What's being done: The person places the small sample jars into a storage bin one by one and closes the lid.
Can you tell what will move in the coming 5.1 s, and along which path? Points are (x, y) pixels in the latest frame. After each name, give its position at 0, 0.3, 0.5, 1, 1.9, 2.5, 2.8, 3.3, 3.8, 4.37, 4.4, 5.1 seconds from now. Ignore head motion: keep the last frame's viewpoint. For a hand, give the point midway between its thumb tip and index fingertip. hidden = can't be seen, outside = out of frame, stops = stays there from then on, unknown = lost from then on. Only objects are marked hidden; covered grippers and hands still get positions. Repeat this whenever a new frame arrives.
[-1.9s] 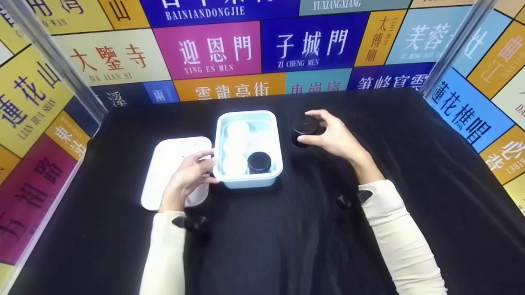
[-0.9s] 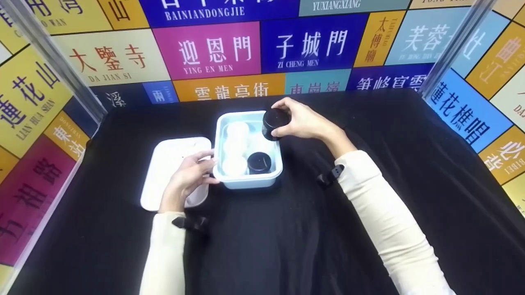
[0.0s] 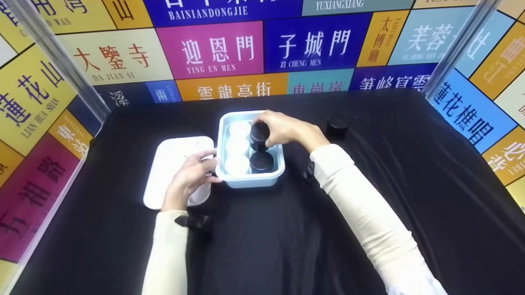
small black jar: (260, 134) (260, 137) (259, 138) (259, 144) stops
small black jar: (337, 127) (337, 127) (337, 127) (337, 127) (337, 127) (337, 127) (337, 127) (337, 127) (338, 126) (332, 124) (331, 125) (317, 120)
right hand: (266, 131) (267, 135) (267, 136) (267, 140) (273, 128) (302, 114) (323, 107) (341, 108) (343, 117) (338, 117) (337, 116) (322, 111)

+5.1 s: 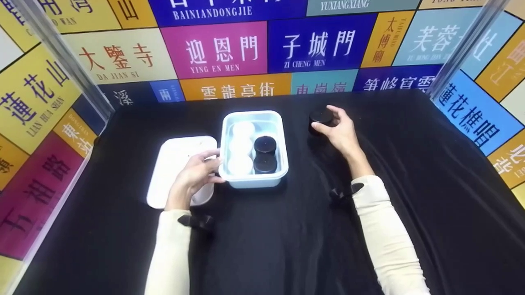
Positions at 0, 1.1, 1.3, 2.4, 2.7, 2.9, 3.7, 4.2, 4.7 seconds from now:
small black jar: (321, 121) (289, 114) (282, 113) (267, 119) (264, 122) (264, 123) (263, 127) stops
left hand: (230, 152) (230, 152) (229, 152) (229, 152) (229, 152) (229, 152) (229, 152) (214, 145) (170, 147)
right hand: (326, 112) (291, 105) (284, 105) (271, 113) (271, 117) (272, 119) (272, 122) (253, 120) (229, 148)

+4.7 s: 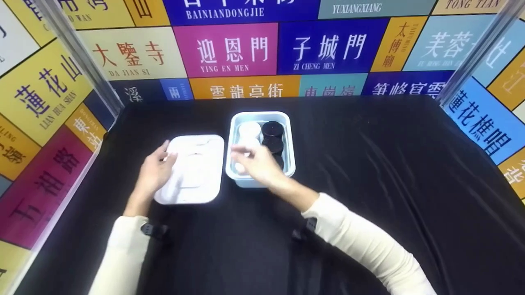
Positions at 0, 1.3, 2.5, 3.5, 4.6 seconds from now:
white plastic bin lid: (189, 169) (181, 174) (229, 111) (248, 116) hidden
left hand: (178, 144) (159, 167) (200, 118) (217, 115) unknown
right hand: (237, 147) (217, 185) (279, 120) (301, 109) unknown

